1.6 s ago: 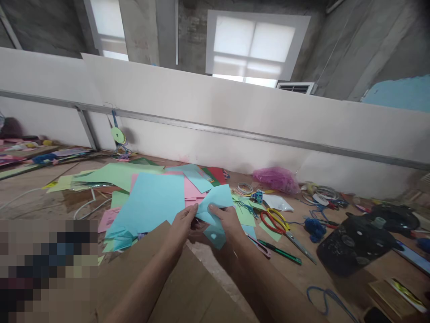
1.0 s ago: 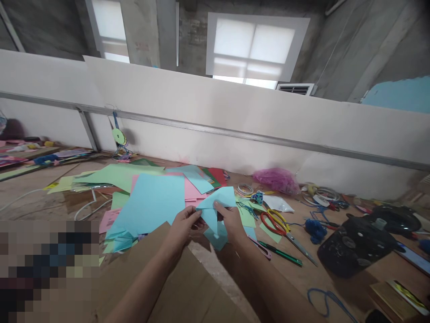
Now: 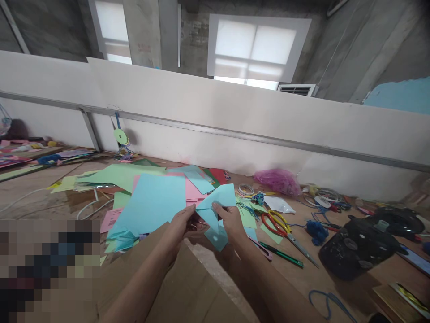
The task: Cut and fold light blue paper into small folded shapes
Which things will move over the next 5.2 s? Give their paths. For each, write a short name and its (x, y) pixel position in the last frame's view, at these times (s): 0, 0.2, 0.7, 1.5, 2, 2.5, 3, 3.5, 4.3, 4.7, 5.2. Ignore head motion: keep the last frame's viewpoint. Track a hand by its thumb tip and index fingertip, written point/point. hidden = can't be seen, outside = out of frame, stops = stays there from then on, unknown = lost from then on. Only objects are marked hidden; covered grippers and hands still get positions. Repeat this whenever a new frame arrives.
light blue folded paper: (215, 205) (215, 205) (215, 204) (213, 203) (208, 198) (208, 198) (213, 202) (215, 202) (212, 205) (217, 225) (217, 240)
left hand: (196, 203)/(201, 217) (197, 202)/(201, 217) (201, 206)/(201, 219) (202, 208)/(199, 218) (200, 205)/(197, 216) (199, 207)/(197, 218) (202, 208)/(197, 219) (200, 206)/(198, 222) (203, 209)/(199, 219) (207, 218)/(199, 228) (206, 237)/(196, 247)
right hand: (214, 204)/(212, 208) (214, 204)/(212, 208) (214, 204)/(216, 213) (212, 205)/(215, 215) (209, 210)/(212, 214) (210, 208)/(214, 215) (208, 210)/(208, 212) (211, 208)/(210, 208) (220, 200)/(220, 204) (219, 211)/(215, 197) (223, 217)/(225, 222)

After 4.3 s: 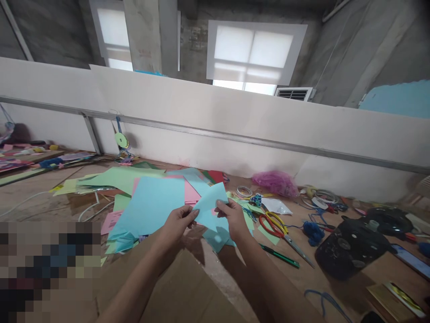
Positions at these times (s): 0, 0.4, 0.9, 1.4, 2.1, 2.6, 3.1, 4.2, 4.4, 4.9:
light blue folded paper: (210, 206) (214, 226) (214, 240) (208, 210) (215, 217) (214, 217) (214, 218) (205, 217) (208, 219) (209, 225)
left hand: (201, 211)/(197, 220) (205, 220)/(197, 229) (204, 237)/(193, 247) (199, 214)/(195, 227) (198, 222)/(198, 232) (199, 222)/(197, 231) (199, 222)/(196, 233) (196, 220)/(190, 232) (199, 222)/(194, 232) (198, 222)/(205, 245)
right hand: (217, 202)/(218, 205) (216, 212)/(212, 199) (220, 218)/(222, 223) (215, 209)/(215, 215) (215, 214)/(215, 216) (214, 217)/(211, 214) (212, 218)/(209, 215) (206, 227)/(209, 228) (208, 224)/(207, 223) (210, 225)/(208, 221)

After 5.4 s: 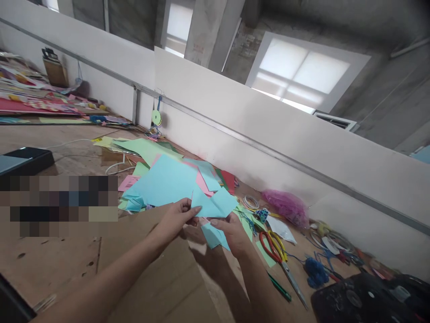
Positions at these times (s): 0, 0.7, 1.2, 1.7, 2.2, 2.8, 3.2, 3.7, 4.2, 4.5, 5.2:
light blue folded paper: (212, 205) (212, 203) (210, 200) (205, 198) (209, 200) (203, 195) (203, 198) (205, 199) (209, 204) stops
small thread snips: hidden (238, 250) (238, 250) (238, 250) (237, 249) (236, 248) (249, 238) (228, 226) (224, 226) stops
left hand: (202, 206)/(193, 212) (203, 208)/(190, 214) (202, 204)/(194, 209) (199, 204)/(191, 209) (202, 206)/(197, 207) (196, 201)/(189, 206) (195, 202)/(184, 209) (198, 203)/(186, 208) (201, 208)/(188, 211) (203, 209)/(190, 212) (202, 210)/(193, 213)
right hand: (213, 219)/(211, 206) (231, 203)/(227, 203) (263, 269)/(259, 259) (220, 224)/(219, 223) (213, 210)/(214, 214) (250, 262)/(240, 250) (248, 235)/(247, 236) (231, 222)/(221, 227) (227, 225)/(221, 235) stops

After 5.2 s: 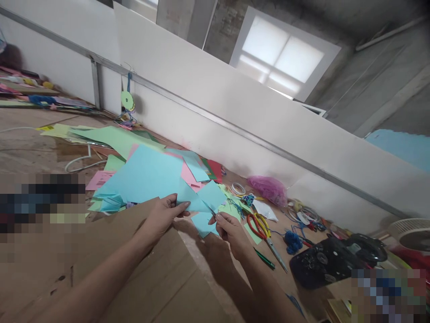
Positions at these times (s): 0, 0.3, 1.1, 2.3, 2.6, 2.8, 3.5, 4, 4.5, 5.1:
light blue folded paper: (200, 197) (201, 197) (201, 197) (204, 205) (204, 207) (204, 207) (204, 210) (202, 208) (205, 216) (208, 214)
small thread snips: (214, 215) (214, 214) (214, 214) (215, 215) (215, 213) (216, 213) (216, 213) (233, 214) hidden hidden
left hand: (191, 203)/(181, 207) (192, 203)/(180, 206) (194, 203)/(185, 205) (200, 209)/(197, 207) (202, 211)/(199, 210) (202, 211)/(200, 209) (204, 215)/(202, 215) (197, 205)/(193, 208) (197, 212)/(206, 204) (202, 210)/(197, 216)
right hand: (217, 214)/(211, 225) (217, 214)/(211, 225) (217, 215)/(212, 226) (216, 213)/(211, 225) (216, 214)/(215, 229) (217, 214)/(212, 227) (216, 215)/(218, 229) (226, 214)/(227, 204) (211, 217)/(206, 211) (222, 213)/(217, 205)

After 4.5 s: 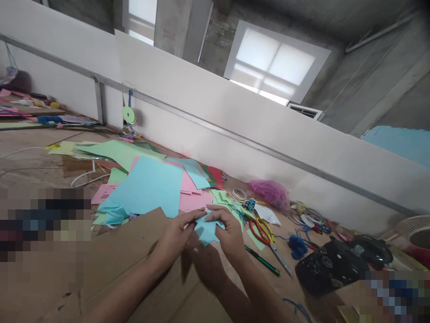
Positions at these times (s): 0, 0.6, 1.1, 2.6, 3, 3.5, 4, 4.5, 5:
light blue folded paper: (206, 224) (209, 222) (213, 228) (214, 222) (217, 219) (216, 219) (215, 225) (213, 228) (214, 229)
left hand: (198, 220)/(207, 212) (203, 219)/(198, 225) (206, 222)/(200, 235) (210, 227)/(206, 241) (210, 227)/(208, 238) (208, 225)/(205, 235) (209, 226)/(206, 236) (211, 228)/(209, 237) (212, 228)/(205, 239)
right hand: (212, 225)/(207, 219) (222, 220)/(217, 212) (218, 221)/(221, 228) (216, 224)/(223, 212) (223, 218)/(225, 221) (223, 218)/(224, 220) (219, 221)/(222, 224) (218, 223)/(218, 225) (223, 219)/(222, 223)

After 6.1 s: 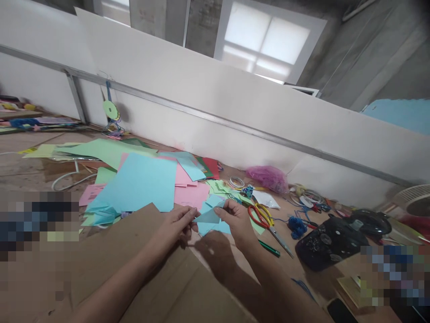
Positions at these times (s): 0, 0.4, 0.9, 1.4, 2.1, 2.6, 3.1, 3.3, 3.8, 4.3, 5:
left hand: (199, 210)/(200, 223) (203, 217)/(203, 219) (200, 216)/(201, 214) (198, 213)/(195, 224) (201, 216)/(193, 225) (201, 216)/(198, 230) (202, 216)/(200, 230) (205, 220)/(202, 227) (204, 220)/(200, 230) (203, 218)/(198, 229) (201, 216)/(200, 220)
right hand: (216, 209)/(221, 216) (214, 212)/(217, 195) (215, 212)/(215, 194) (215, 218)/(213, 215) (205, 226)/(204, 220) (209, 219)/(211, 217) (212, 216)/(213, 215) (211, 216)/(213, 215) (211, 216)/(216, 215) (211, 216)/(218, 203) (214, 210)/(219, 211)

